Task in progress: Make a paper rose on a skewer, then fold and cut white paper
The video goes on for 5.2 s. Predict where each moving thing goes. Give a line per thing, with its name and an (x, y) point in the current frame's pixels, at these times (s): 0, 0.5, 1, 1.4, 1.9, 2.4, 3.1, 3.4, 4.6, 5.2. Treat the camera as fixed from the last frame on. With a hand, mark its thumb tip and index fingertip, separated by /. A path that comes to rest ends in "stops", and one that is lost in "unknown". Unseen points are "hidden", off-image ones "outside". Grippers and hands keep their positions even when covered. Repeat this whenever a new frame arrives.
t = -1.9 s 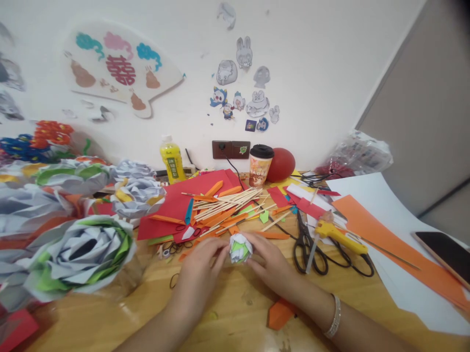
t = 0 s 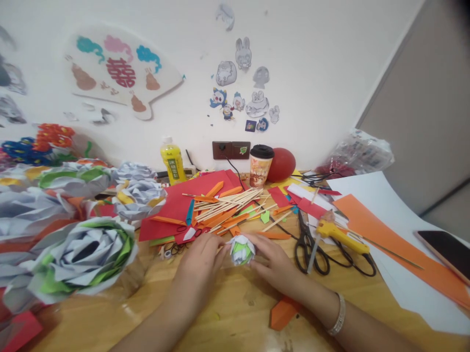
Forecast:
small white and green paper rose: (242, 250) (241, 251) (240, 252) (241, 251) (240, 251) (239, 252) (242, 252) (242, 254) (247, 264) (246, 257)
left hand: (227, 247)/(225, 252) (227, 249)/(229, 250) (225, 251)/(230, 250) (226, 251)/(228, 252) (226, 252)/(230, 249) (224, 253)/(231, 250) (229, 248)/(230, 254) (230, 246)/(231, 255) (236, 260)/(238, 269) (245, 274)/(239, 237)
right hand: (250, 262)/(238, 235) (248, 262)/(236, 237) (248, 263)/(236, 238) (248, 262)/(236, 237) (248, 262)/(236, 238) (247, 263)/(235, 238) (246, 263)/(237, 236) (244, 267)/(236, 239) (259, 265)/(244, 264) (259, 260)/(239, 245)

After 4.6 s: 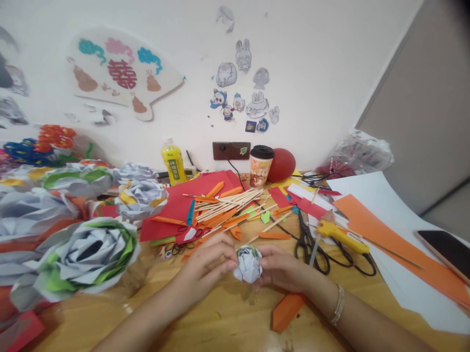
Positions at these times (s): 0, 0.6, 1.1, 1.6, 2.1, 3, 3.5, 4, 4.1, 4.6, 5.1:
small white and green paper rose: (248, 264) (247, 257) (236, 251) (238, 255) stops
left hand: (237, 260)/(239, 269) (246, 273)/(239, 237) (246, 258)/(235, 239) (249, 266)/(242, 244) (248, 263)/(240, 244) (249, 265)/(243, 248) (242, 262)/(240, 248) (245, 260)/(242, 249) stops
right hand: (260, 265)/(245, 264) (260, 260)/(240, 245) (254, 261)/(243, 252) (254, 262)/(246, 254) (250, 259)/(249, 262) (251, 260)/(251, 265) (249, 267)/(249, 272) (248, 261)/(248, 270) (248, 261)/(248, 269) (247, 261)/(250, 268) (245, 265)/(250, 269)

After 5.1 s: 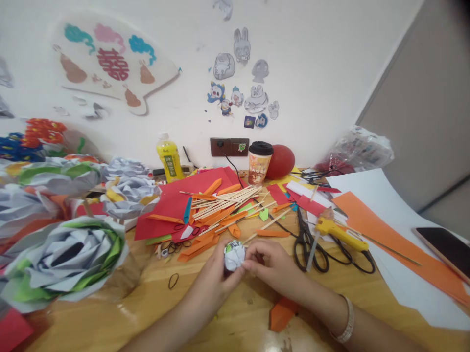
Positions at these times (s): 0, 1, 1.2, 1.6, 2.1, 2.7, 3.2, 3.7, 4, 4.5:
small white and green paper rose: (234, 255) (235, 257) (236, 257) (234, 256) (235, 257) (234, 257) (237, 257) (239, 251) (243, 259) (242, 255)
left hand: (246, 261)/(242, 248) (245, 265)/(242, 251) (244, 264)/(242, 254) (245, 263)/(242, 251) (246, 263)/(242, 252) (248, 263)/(242, 248) (245, 275)/(242, 242) (247, 266)/(242, 249) (250, 278)/(246, 249) (232, 249)/(243, 235)
right hand: (243, 264)/(248, 268) (244, 264)/(246, 265) (246, 261)/(245, 267) (244, 264)/(245, 269) (243, 265)/(246, 267) (241, 266)/(247, 266) (250, 265)/(249, 263) (254, 267)/(250, 266) (258, 272)/(253, 263) (256, 262)/(254, 258)

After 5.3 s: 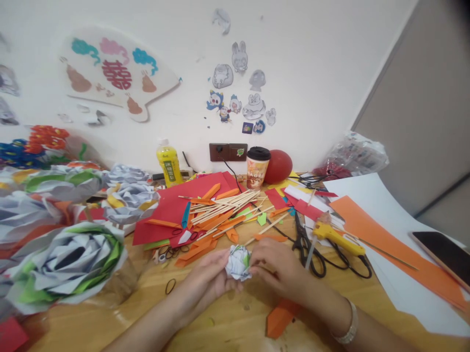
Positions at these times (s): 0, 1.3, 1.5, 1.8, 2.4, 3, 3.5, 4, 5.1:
left hand: (234, 256)/(246, 261) (235, 256)/(245, 264) (235, 256)/(245, 264) (234, 256)/(244, 263) (234, 257)/(242, 252) (237, 261)/(239, 252) (241, 261)/(242, 257) stops

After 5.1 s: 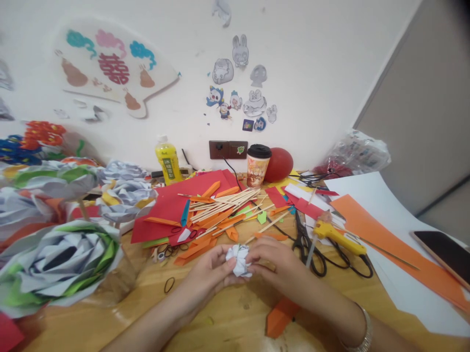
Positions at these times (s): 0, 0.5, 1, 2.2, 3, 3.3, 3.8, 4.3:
left hand: (240, 260)/(243, 254) (238, 259)/(243, 254) (239, 260)/(242, 253) (232, 255)/(237, 243) (234, 256)/(242, 242) (234, 256)/(241, 242) (236, 257)/(243, 243) (236, 256)/(244, 246)
right hand: (248, 265)/(246, 269) (252, 269)/(244, 270) (249, 267)/(248, 273) (253, 270)/(249, 267) (255, 260)/(245, 258) (254, 258)/(250, 261) stops

